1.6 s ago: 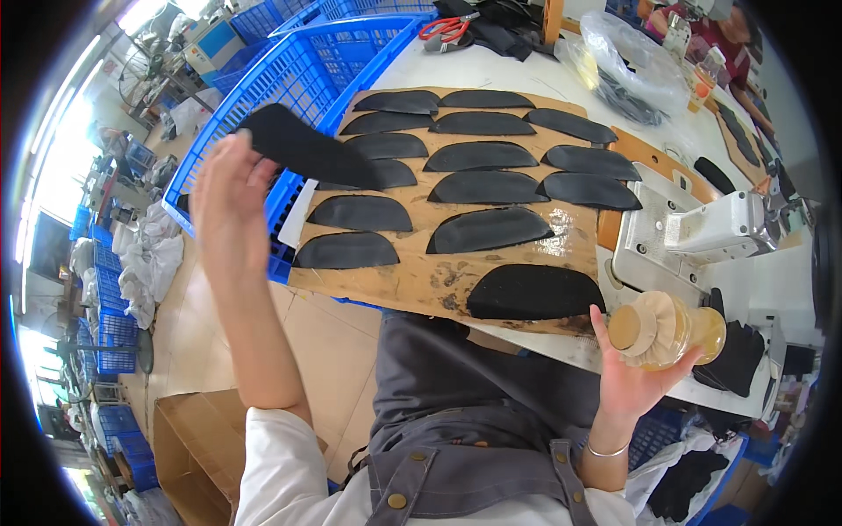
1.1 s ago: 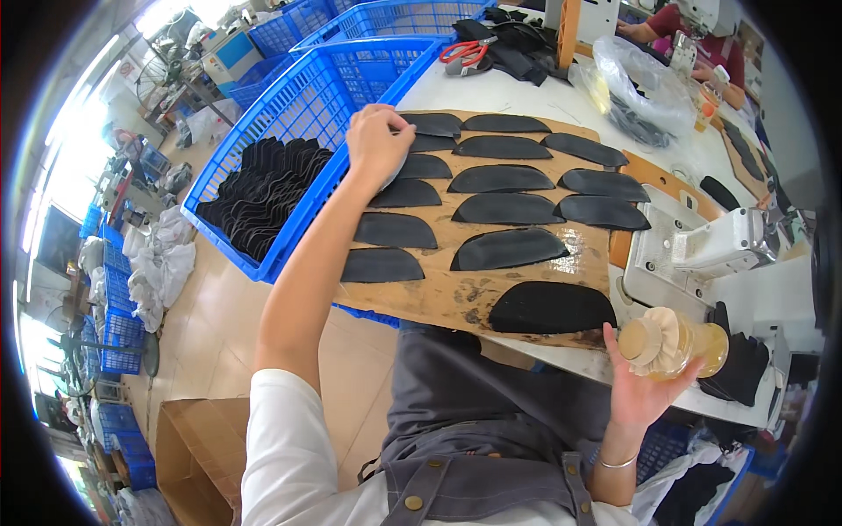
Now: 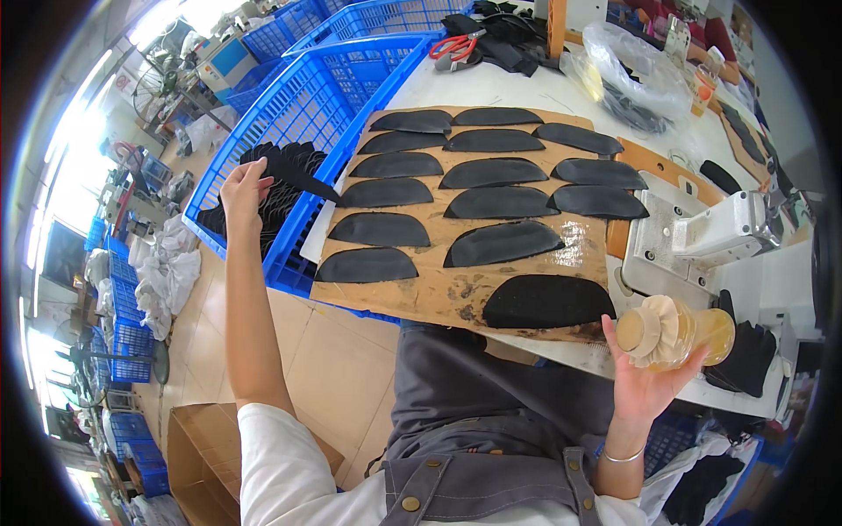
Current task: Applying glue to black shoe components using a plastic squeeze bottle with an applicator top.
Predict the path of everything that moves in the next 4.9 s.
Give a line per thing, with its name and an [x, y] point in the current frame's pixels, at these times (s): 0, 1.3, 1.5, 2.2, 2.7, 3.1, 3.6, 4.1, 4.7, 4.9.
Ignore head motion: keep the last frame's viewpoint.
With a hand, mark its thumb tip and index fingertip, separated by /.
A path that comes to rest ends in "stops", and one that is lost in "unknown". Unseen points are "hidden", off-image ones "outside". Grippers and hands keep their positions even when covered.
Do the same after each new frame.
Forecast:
plastic bottle of yellow glue: [679, 335] [679, 336] [678, 337] [674, 339] [675, 341] [671, 340] [671, 343] [668, 348] [661, 354] [655, 349]
black curved shoe piece: [296, 175] [415, 146] [415, 146] [415, 143] [415, 145] [398, 134] stops
left hand: [264, 156]/[264, 163] [421, 158]/[414, 154] [422, 157]/[410, 152] [419, 162]/[408, 148] [427, 153]/[424, 133] [397, 162]/[394, 129] [435, 299]/[423, 247] [434, 302]/[418, 270] [424, 302]/[413, 273] [421, 292]/[409, 265]

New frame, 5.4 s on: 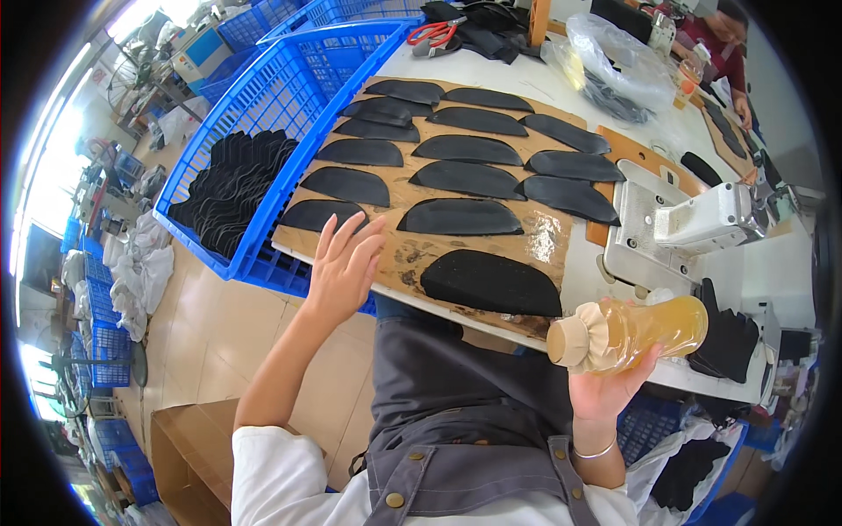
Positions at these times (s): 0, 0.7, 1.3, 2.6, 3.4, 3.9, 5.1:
plastic bottle of yellow glue: [634, 333] [637, 329] [641, 306] [536, 214] [541, 202] [697, 353] [654, 334]
left hand: [383, 268]/[380, 246] [423, 294]/[421, 264] [433, 288]/[430, 274] [426, 299]/[424, 282] [430, 289]/[426, 275] [431, 294]/[416, 279] [533, 312]/[536, 289]
right hand: [659, 347]/[633, 301] [660, 343]/[632, 296] [621, 336]/[649, 248] [434, 286]/[446, 234] [432, 273]/[464, 210] [671, 350]/[695, 290] [685, 357]/[654, 292]

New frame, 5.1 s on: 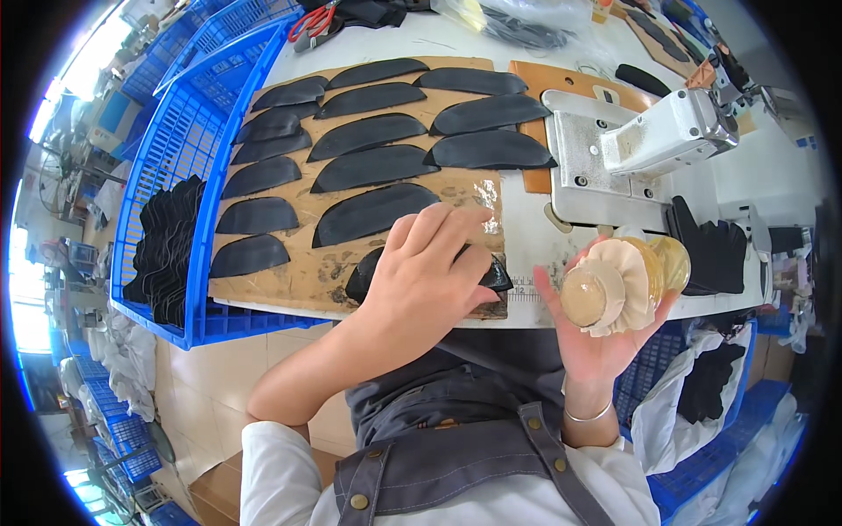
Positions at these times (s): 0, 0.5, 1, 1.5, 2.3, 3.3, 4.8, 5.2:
plastic bottle of yellow glue: [631, 279] [618, 283] [614, 275] [613, 273] [604, 263] [574, 205] [636, 276] [610, 275]
black curved shoe piece: [428, 270] [423, 270] [214, 187] [272, 157] [261, 166] stops
left hand: [484, 295]/[477, 271] [476, 281]/[474, 275] [169, 177]/[176, 178] [283, 162]/[276, 161] [351, 293]/[347, 275] [365, 299]/[359, 291] [473, 294]/[465, 268] [450, 276]/[439, 271]
right hand: [673, 296]/[621, 232] [664, 298]/[601, 234] [658, 291]/[603, 231] [658, 289]/[604, 230] [633, 292]/[587, 207] [474, 287]/[484, 232] [676, 293]/[624, 232] [659, 294]/[596, 228]

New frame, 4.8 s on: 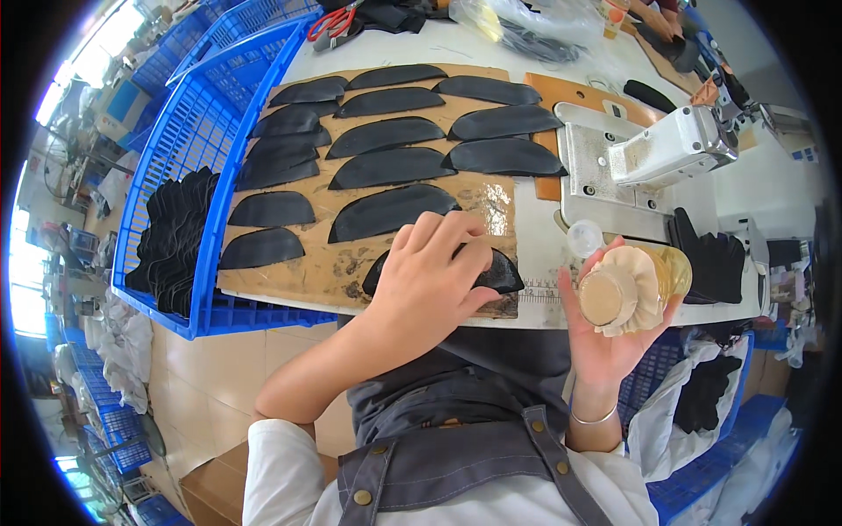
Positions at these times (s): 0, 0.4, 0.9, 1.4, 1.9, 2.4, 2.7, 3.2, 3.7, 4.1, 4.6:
plastic bottle of yellow glue: [639, 281] [616, 280] [613, 268] [619, 273] [581, 237] [449, 189] [598, 215] [481, 205] [700, 283] [673, 280] [645, 286]
black curved shoe piece: [443, 270] [446, 267] [190, 169] [267, 187] [274, 197] stops
left hand: [485, 293]/[480, 267] [465, 274]/[455, 269] [203, 176]/[192, 182] [280, 202]/[269, 196] [376, 302]/[376, 282] [379, 298]/[370, 287] [386, 300]/[380, 292] [382, 300]/[376, 291] [386, 303]/[370, 294] [484, 308]/[486, 278] [487, 295]/[477, 272]
right hand: [677, 299]/[629, 239] [661, 298]/[604, 235] [655, 282]/[603, 224] [660, 287]/[610, 228] [551, 269]/[548, 180] [375, 295]/[379, 256] [504, 278]/[526, 233] [394, 304]/[395, 248] [664, 283]/[690, 230] [709, 297]/[683, 236] [684, 299]/[648, 242]

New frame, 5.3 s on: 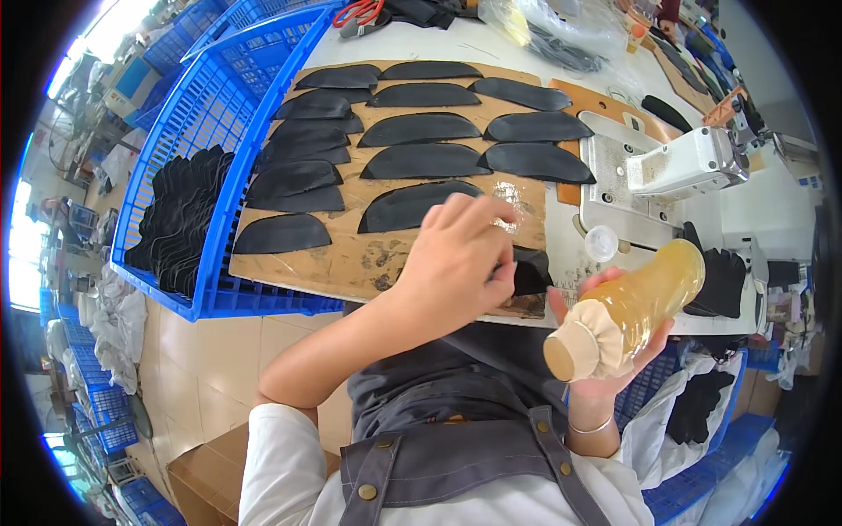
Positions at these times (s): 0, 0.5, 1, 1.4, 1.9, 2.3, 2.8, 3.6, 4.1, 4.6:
plastic bottle of yellow glue: [631, 310] [617, 292] [618, 287] [628, 293] [532, 211] [584, 186] [529, 190] [661, 284] [645, 305] [642, 310]
black curved shoe piece: [493, 260] [223, 141] [297, 217] stops
left hand: [495, 266]/[498, 261] [224, 161]/[218, 160] [302, 244]/[296, 241] [304, 249]/[279, 241] [399, 306]/[402, 286] [401, 299]/[406, 281] [399, 301]/[405, 283] [501, 303]/[501, 275] [504, 292]/[498, 273] [530, 300]/[532, 282]
right hand: [671, 323]/[629, 268] [657, 301]/[617, 251] [662, 296]/[616, 245] [673, 308]/[626, 244] [417, 290]/[442, 198] [478, 281]/[487, 229] [417, 296]/[427, 229] [697, 309]/[668, 248] [683, 323]/[641, 263] [676, 331]/[633, 273]

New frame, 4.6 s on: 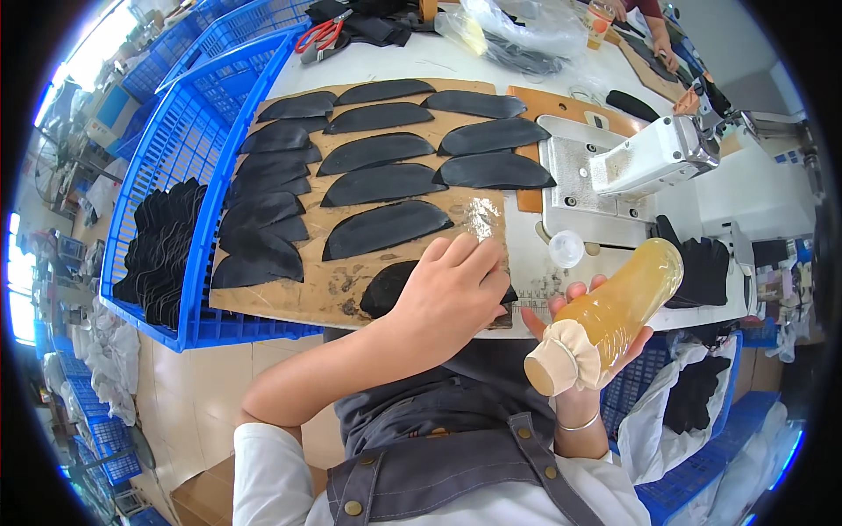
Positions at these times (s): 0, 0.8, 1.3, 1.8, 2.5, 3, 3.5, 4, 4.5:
plastic bottle of yellow glue: [613, 313] [610, 315] [606, 310] [605, 302] [603, 295] [602, 296] [604, 298] [621, 292] [476, 220]
black curved shoe piece: [441, 285] [442, 286] [441, 285] [411, 238] [313, 63] [363, 74] [389, 92] [370, 99] [370, 99]
left hand: [495, 313]/[493, 295] [494, 307]/[492, 297] [497, 304]/[492, 293] [438, 247]/[431, 246] [303, 27]/[295, 39] [378, 67]/[369, 69] [398, 104]/[393, 97] [374, 248]/[373, 242] [368, 319]/[368, 305]
right hand: [652, 331]/[600, 276] [651, 329]/[601, 278] [649, 323]/[598, 272] [648, 314]/[597, 263] [644, 306]/[595, 260] [642, 303]/[591, 261] [646, 306]/[593, 265] [659, 312]/[611, 248] [378, 313]/[400, 213]

